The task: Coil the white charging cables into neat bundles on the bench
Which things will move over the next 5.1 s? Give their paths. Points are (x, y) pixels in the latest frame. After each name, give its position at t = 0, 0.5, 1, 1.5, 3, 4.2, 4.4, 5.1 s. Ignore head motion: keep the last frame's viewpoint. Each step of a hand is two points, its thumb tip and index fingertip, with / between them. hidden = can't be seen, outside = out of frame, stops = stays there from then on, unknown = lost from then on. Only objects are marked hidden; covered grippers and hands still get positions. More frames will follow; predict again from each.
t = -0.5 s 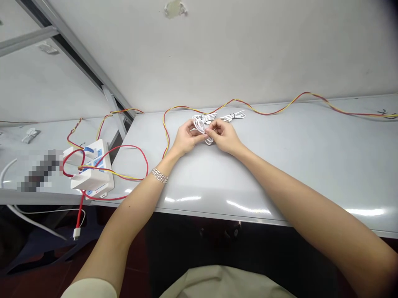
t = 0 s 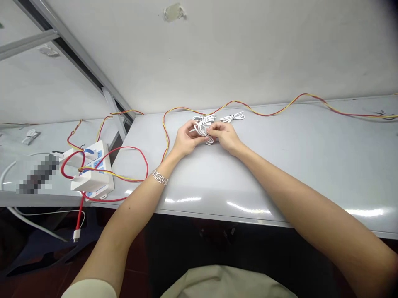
left hand: (211, 140)/(200, 128) (212, 139)/(204, 130) (209, 138)/(202, 125) (207, 134)/(201, 120) (206, 134)/(200, 118) (208, 136)/(202, 119) (207, 134)/(201, 121) (205, 132)/(199, 119)

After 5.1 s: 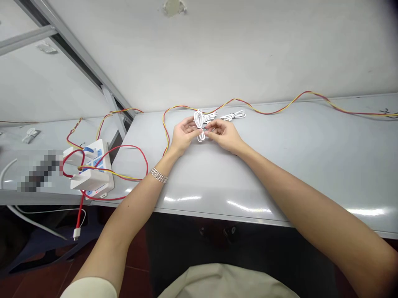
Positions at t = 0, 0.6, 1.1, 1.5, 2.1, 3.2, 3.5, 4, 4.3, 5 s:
left hand: (205, 130)/(199, 118) (205, 133)/(198, 115) (204, 133)/(202, 119) (206, 133)/(203, 118) (208, 133)/(203, 116) (209, 133)/(206, 124) (207, 132)/(201, 129) stops

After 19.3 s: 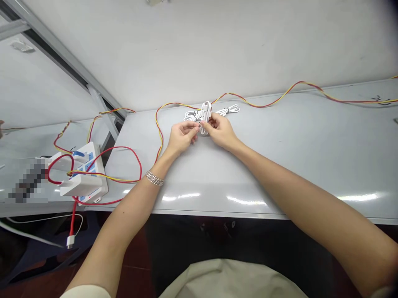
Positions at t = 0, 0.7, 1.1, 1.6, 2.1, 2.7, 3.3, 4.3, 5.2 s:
right hand: (199, 122)/(205, 125) (199, 124)/(207, 127) (199, 123)/(206, 127) (196, 122)/(206, 126) (196, 123)/(207, 127) (197, 124)/(207, 127) (197, 123)/(204, 125) (198, 121)/(205, 129) (199, 122)/(200, 112)

